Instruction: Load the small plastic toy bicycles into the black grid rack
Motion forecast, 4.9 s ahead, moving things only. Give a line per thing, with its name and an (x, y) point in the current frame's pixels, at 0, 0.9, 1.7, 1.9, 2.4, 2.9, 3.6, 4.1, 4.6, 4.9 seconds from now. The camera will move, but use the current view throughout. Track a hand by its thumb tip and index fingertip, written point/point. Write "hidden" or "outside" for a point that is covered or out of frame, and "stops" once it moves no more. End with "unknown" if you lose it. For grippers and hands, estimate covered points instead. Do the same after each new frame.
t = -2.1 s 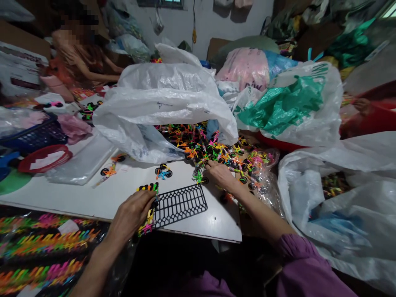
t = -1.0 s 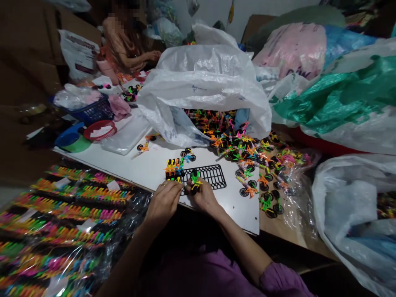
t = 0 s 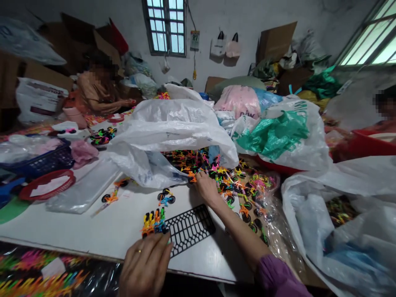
black grid rack: (183, 232) (179, 243) (170, 248) (170, 248) (170, 248) (170, 248) (179, 239) (180, 233) (181, 241) (183, 243)
orange toy bicycle: (193, 177) (183, 193) (161, 211) (163, 215) (161, 220) (164, 222) (166, 218) hidden hidden hidden
green toy bicycle: hidden hidden hidden hidden hidden hidden hidden hidden (199, 180) (206, 184)
left hand: (168, 249)/(174, 237) (159, 236)/(162, 230) (170, 211)/(167, 199) (172, 216)/(168, 201) (169, 221)/(165, 205) (164, 227)/(156, 203) (162, 228)/(167, 221) (166, 226)/(168, 223) (166, 235)/(169, 231) (167, 239)/(169, 233)
right hand: (199, 183)/(198, 181) (197, 195)/(192, 193) (171, 227)/(171, 224) (171, 233)/(173, 233) (168, 241)/(169, 240) (172, 236)/(179, 235) (171, 228)/(166, 227) (165, 229)/(163, 228) (208, 191)/(202, 191) (214, 188)/(212, 185)

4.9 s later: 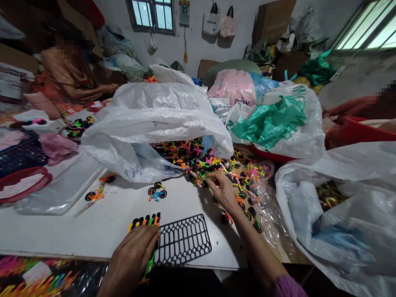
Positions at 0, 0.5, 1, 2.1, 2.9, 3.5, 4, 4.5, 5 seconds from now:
black grid rack: (176, 242) (167, 246) (157, 233) (160, 224) (163, 231) (162, 233) (161, 233) (166, 231) (169, 230)
green toy bicycle: (200, 178) (172, 211) (171, 210) (152, 236) (151, 241) (151, 241) hidden hidden hidden
pink toy bicycle: hidden hidden hidden hidden (198, 169) (179, 187) (156, 210) stops
left hand: (159, 239)/(161, 231) (152, 238)/(155, 233) (148, 221)/(149, 219) (151, 261)/(160, 249) (147, 265)/(157, 250) (151, 256)/(157, 245) (147, 224)/(150, 214) (161, 219)/(160, 214) (161, 215)/(157, 214)
right hand: (208, 181)/(206, 179) (184, 207)/(184, 205) (177, 216)/(177, 212) (160, 252)/(155, 248) (201, 177)/(200, 176) unknown

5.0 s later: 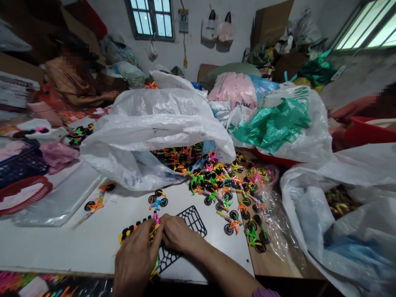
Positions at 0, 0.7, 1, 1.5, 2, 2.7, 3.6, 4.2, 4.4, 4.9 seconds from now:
black grid rack: (170, 243) (168, 244) (168, 246) (168, 255) (168, 255) (166, 257) (163, 258) (165, 249) (163, 254) (162, 251)
pink toy bicycle: (156, 219) (148, 229) stops
orange toy bicycle: hidden (181, 168) (185, 165) (174, 191) (165, 216) (176, 252) (155, 277) (150, 269) stops
green toy bicycle: hidden hidden hidden hidden hidden hidden hidden (190, 194) (172, 210) (164, 212)
left hand: (162, 226)/(158, 225) (156, 237)/(159, 228) (154, 229)/(156, 216) (185, 190)/(182, 186) (167, 227)/(160, 214) (141, 291)/(144, 272) (152, 288)/(163, 273) (153, 242)/(155, 233) (152, 241)/(156, 232) (155, 237)/(160, 231)
right hand: (163, 232)/(158, 231) (182, 180)/(179, 177) (187, 164)/(187, 164) (193, 190)/(193, 186) (174, 221)/(173, 218) (177, 261)/(171, 262) (180, 244)/(175, 240) (190, 206)/(188, 206) (182, 215)/(179, 215) (177, 210)/(180, 209)

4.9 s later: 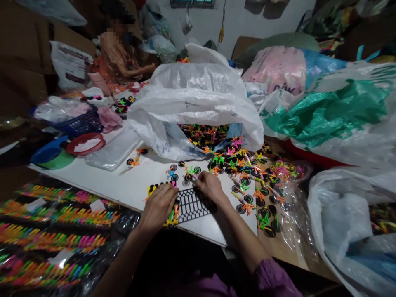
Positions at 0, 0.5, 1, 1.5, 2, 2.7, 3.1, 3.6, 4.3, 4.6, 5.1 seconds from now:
black grid rack: (183, 205) (177, 204) (185, 204) (188, 210) (187, 208) (182, 205) (180, 203) (176, 205) (176, 205) (176, 201) (175, 199)
green toy bicycle: (191, 173) (187, 180) (182, 187) (185, 186) (174, 182) stops
green toy bicycle: hidden hidden hidden hidden (200, 136) (202, 174) (197, 177) (175, 198) (177, 218) (186, 207) (175, 212)
left hand: (177, 194)/(181, 191) (137, 174)/(137, 169) (180, 191)/(183, 185) (182, 199)/(188, 195) (178, 200)/(187, 194) (175, 197)/(181, 191) (176, 192)/(179, 188) (191, 187)/(189, 181) (178, 201)/(175, 182) (172, 213)/(175, 206) (182, 217)/(181, 207)

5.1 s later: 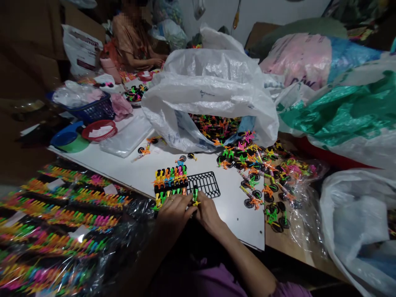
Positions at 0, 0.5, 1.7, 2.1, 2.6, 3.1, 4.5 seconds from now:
black grid rack: (188, 187) (188, 186) (193, 190) (188, 195) (186, 194) (187, 191) (190, 198)
green toy bicycle: (196, 197) (188, 190) (193, 194) stops
green and orange toy bicycle: hidden hidden (224, 140) (201, 166) (198, 163) (192, 173) (192, 178)
left hand: (194, 205)/(192, 196) (194, 203)/(192, 196) (185, 208)/(191, 201) (183, 208)/(186, 204) (181, 204)/(184, 201) (183, 177)/(187, 172) (164, 169)/(164, 166)
right hand: (198, 206)/(192, 204) (194, 205)/(189, 204) (223, 141)/(222, 141) (201, 172)/(199, 172) (204, 166)/(204, 165) (192, 180)/(187, 176) (222, 155)/(218, 155)

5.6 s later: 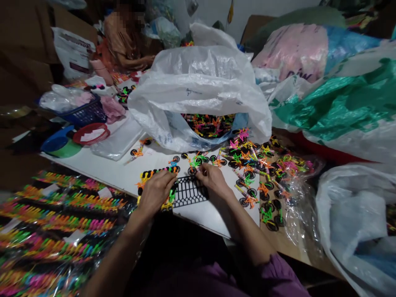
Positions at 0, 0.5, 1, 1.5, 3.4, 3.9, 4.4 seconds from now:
black grid rack: (176, 191) (176, 188) (174, 190) (174, 192) hidden hidden (165, 190)
green toy bicycle: (198, 163) (187, 181) (187, 192) (180, 194) hidden hidden hidden
left hand: (177, 179)/(178, 178) (181, 191)/(177, 185) (176, 204)/(172, 195) (180, 205)/(180, 198) unknown
right hand: (197, 175)/(197, 174) (188, 191)/(185, 191) (186, 199)/(185, 200) (183, 202)/(181, 203) unknown

